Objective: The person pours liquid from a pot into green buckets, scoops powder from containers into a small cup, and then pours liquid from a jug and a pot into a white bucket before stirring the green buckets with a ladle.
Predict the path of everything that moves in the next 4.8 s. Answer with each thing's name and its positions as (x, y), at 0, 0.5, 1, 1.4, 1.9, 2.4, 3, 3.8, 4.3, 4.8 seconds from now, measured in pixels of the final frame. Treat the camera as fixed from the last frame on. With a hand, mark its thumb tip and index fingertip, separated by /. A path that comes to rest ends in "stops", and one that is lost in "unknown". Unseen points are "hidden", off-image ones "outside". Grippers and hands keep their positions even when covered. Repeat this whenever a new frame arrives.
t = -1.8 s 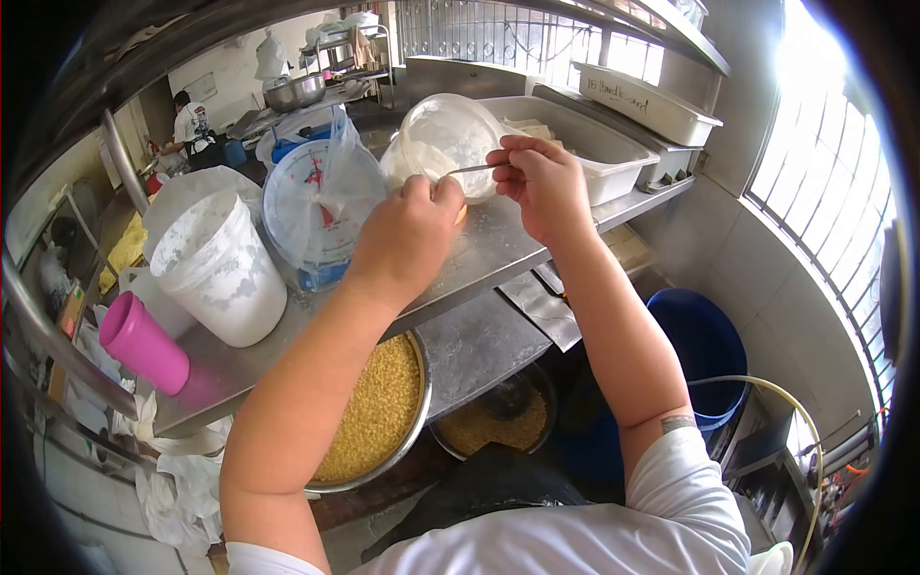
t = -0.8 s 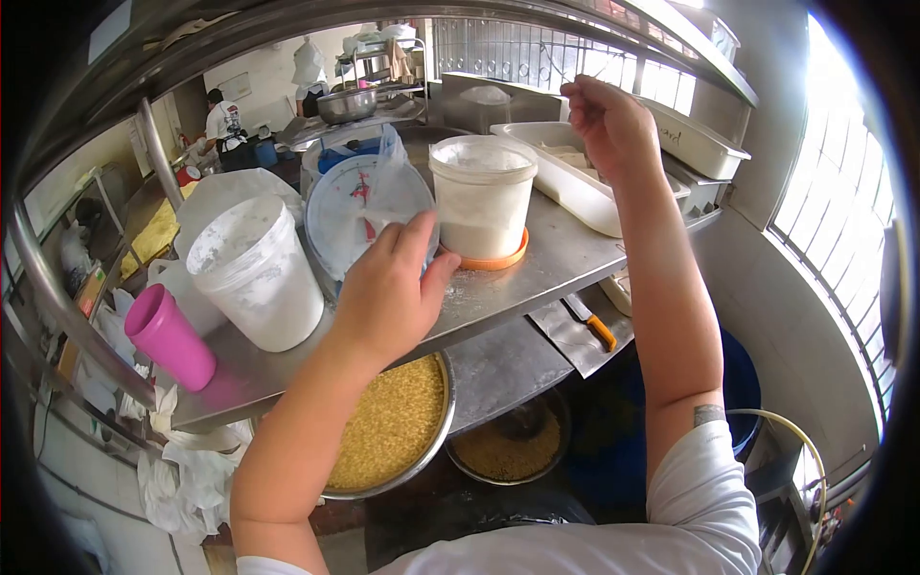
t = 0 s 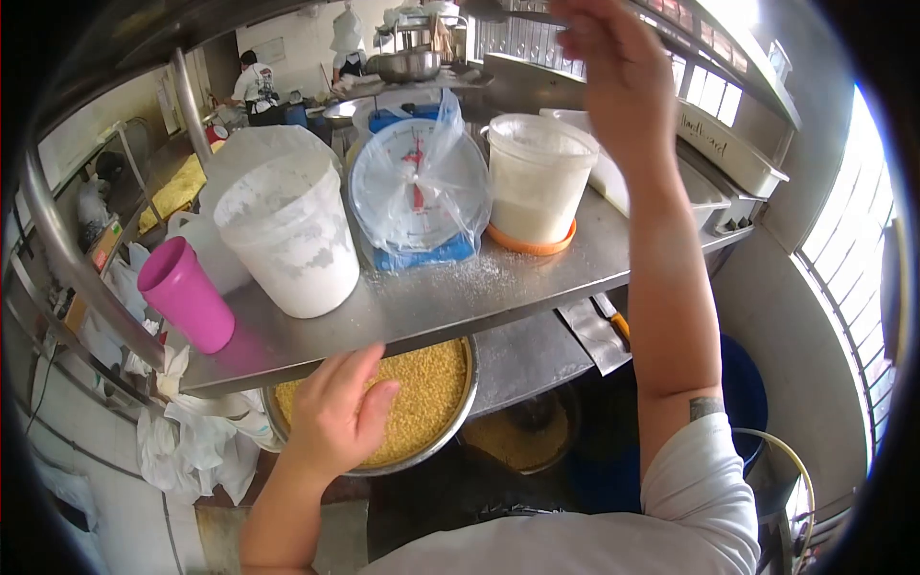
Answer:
metal spoon: (515, 13) (542, 118) (542, 120) (562, 104) (592, 82) hidden hidden hidden hidden hidden
left hand: (393, 380)/(379, 348) (340, 378)/(335, 354) (352, 396)/(346, 377) (371, 422)/(364, 400) (345, 332)/(331, 285) (438, 38)/(388, 18) outside unknown
right hand: (580, 26)/(565, 9) (606, 126)/(601, 115) (565, 80)/(559, 80) (521, 105)/(512, 108) (607, 89)/(605, 90) (613, 383)/(618, 371) outside/(661, 568) unknown

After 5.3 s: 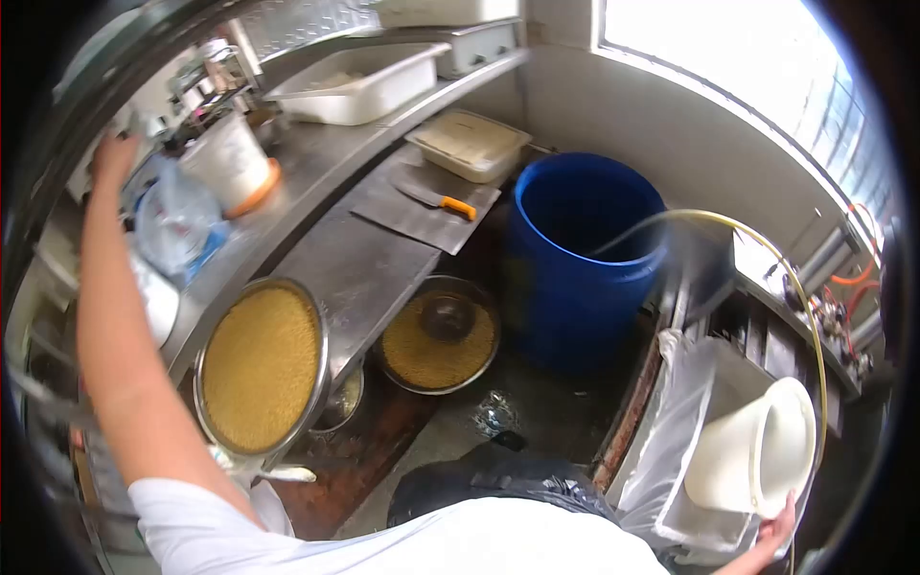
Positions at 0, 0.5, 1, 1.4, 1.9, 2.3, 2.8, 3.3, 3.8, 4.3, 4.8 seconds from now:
white plastic bucket: (755, 453) (800, 458) outside outside hidden hidden hidden hidden hidden hidden hidden
left hand: (129, 130)/(113, 129) (369, 130)/(360, 110) (634, 574)/(641, 571) outside unknown
right hand: (794, 487)/(785, 481) (796, 530)/(805, 521) unknown

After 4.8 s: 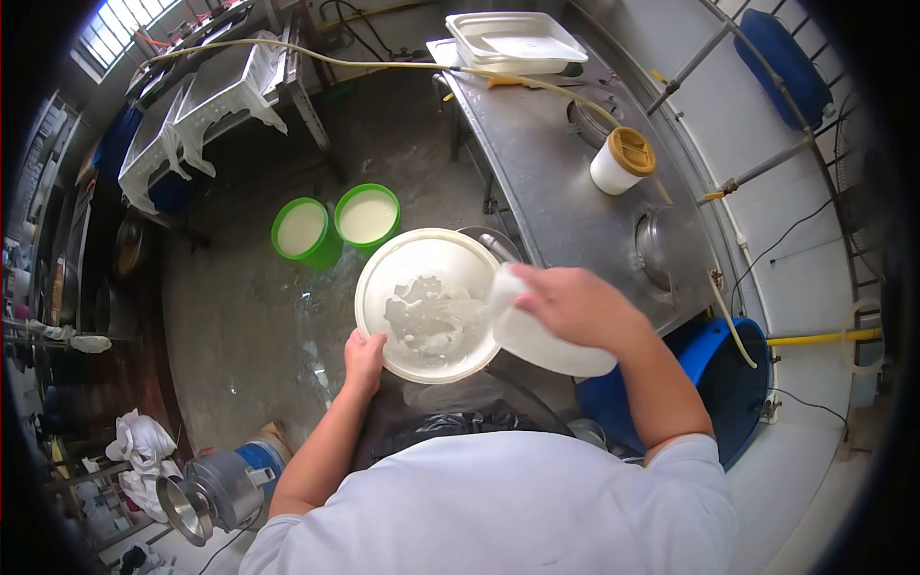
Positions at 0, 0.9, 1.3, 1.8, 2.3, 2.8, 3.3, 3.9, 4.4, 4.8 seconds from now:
white plastic bucket: (430, 306) (297, 345) (323, 342) (351, 337) (355, 305) (357, 293) stops
white plastic jug: (546, 328) (636, 211) stops
steel pot: (490, 241) (490, 241) (490, 241) (473, 275) (455, 295) (431, 313) (391, 309) (373, 307) stops
left hand: (384, 330)/(384, 320) (295, 376)/(292, 374) (319, 370)/(314, 370) (337, 360)/(332, 361) (358, 331)/(364, 335) (331, 421)/(331, 430) (321, 406)/(325, 411) (309, 400)/(313, 404) (306, 395)/(311, 397) (303, 390)/(309, 393)
right hand: (523, 295)/(519, 268) (453, 324)/(460, 316) (450, 293)/(452, 318) (456, 302)/(456, 307) (472, 327)/(476, 328) (460, 333)/(477, 335) (415, 309)/(446, 303) (373, 279)/(390, 286) (358, 273)/(376, 276) (349, 272)/(371, 271)

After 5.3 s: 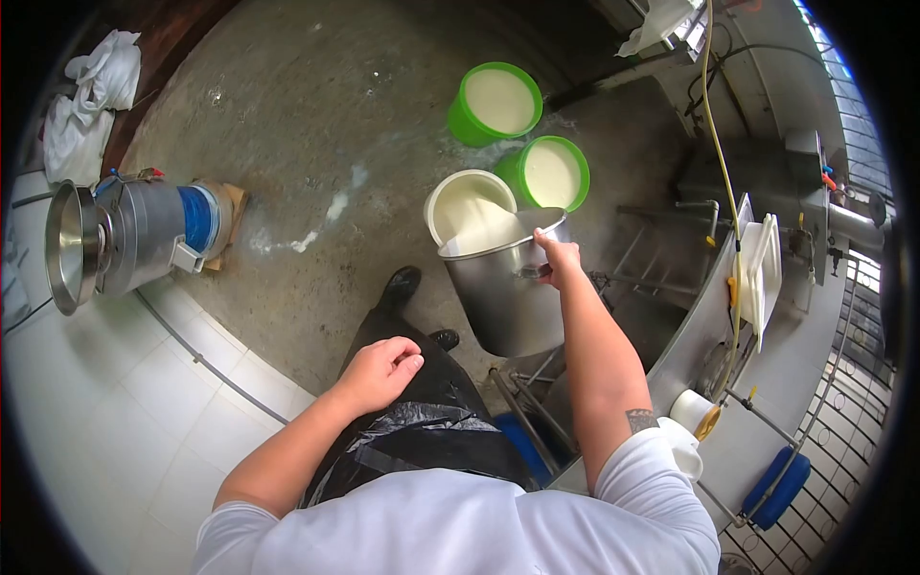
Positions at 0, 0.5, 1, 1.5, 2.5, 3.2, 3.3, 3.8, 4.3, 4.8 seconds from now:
steel pot: (509, 282) (505, 262) (499, 260) (513, 287) (543, 316) stops
left hand: (419, 357)/(415, 353) (413, 362)/(411, 352) (412, 357)/(408, 347) (453, 386)/(448, 373) (504, 448)/(494, 433) (281, 369)/(270, 351) (261, 330)/(250, 313) (256, 17)/(267, 14) outside unknown
right hand: (534, 228)/(561, 245) (513, 188)/(533, 207) (503, 187)/(527, 206) (549, 311)/(564, 315) (502, 390)/(503, 390) (496, 277)/(507, 274) (469, 241)/(482, 236) (428, 8)/(435, 17) outside unknown

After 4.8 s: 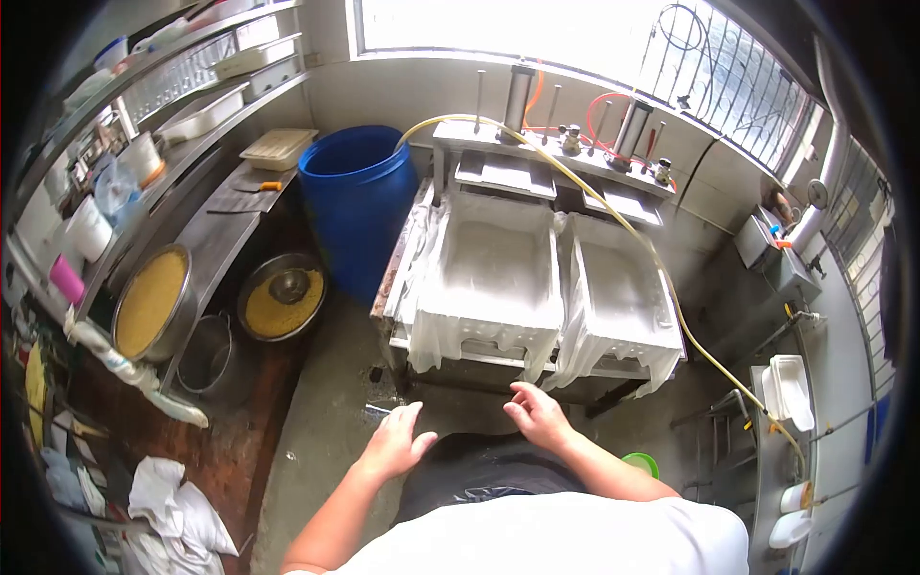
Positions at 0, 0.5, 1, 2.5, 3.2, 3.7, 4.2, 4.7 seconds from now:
cloth-lined mold crate: (492, 285) (495, 264) (499, 249) (558, 403) hidden hidden hidden hidden
left hand: (432, 435)/(416, 402) (430, 337)/(401, 314) (400, 334)/(395, 343) (512, 560)/(542, 548) outside outside unknown
right hand: (507, 406)/(514, 384) (535, 328)/(573, 312) (553, 317)/(577, 316) outside outside outside unknown

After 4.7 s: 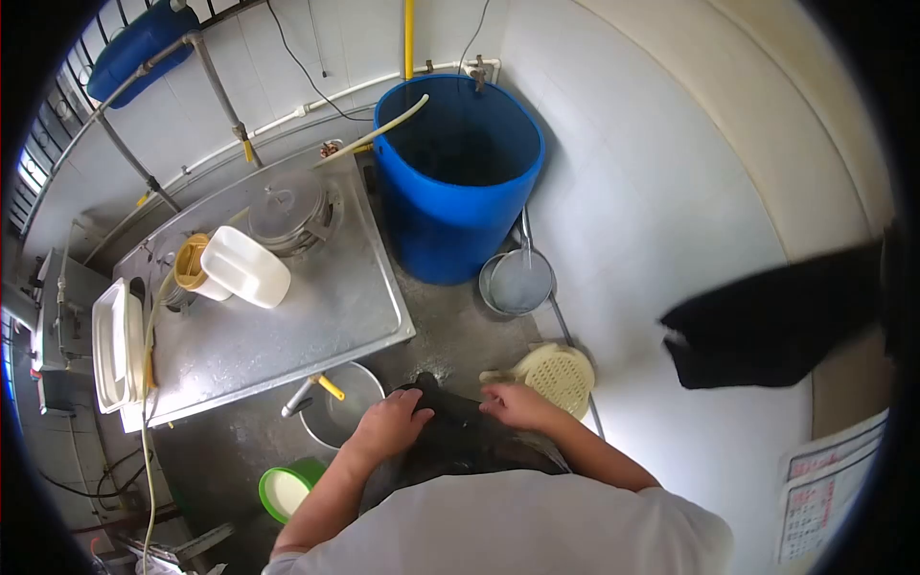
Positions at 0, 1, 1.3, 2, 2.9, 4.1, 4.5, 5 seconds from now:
long-handled mesh strainer: (520, 280) (520, 280) (514, 283) (530, 255) (516, 286) (517, 448) hidden hidden
metal ladle: hidden hidden hidden hidden hidden (441, 428) outside outside
left hand: (430, 412)/(419, 394) (486, 290)/(476, 289) (497, 295)/(489, 297) (519, 245)/(528, 264) (498, 331)/(502, 339) (429, 532)/(430, 525) outside outside
right hand: (484, 405)/(486, 389) (525, 265)/(531, 264) (516, 221)/(522, 224) (528, 267)/(523, 255) (511, 280)/(511, 279) (464, 378)/(450, 365) outside outside

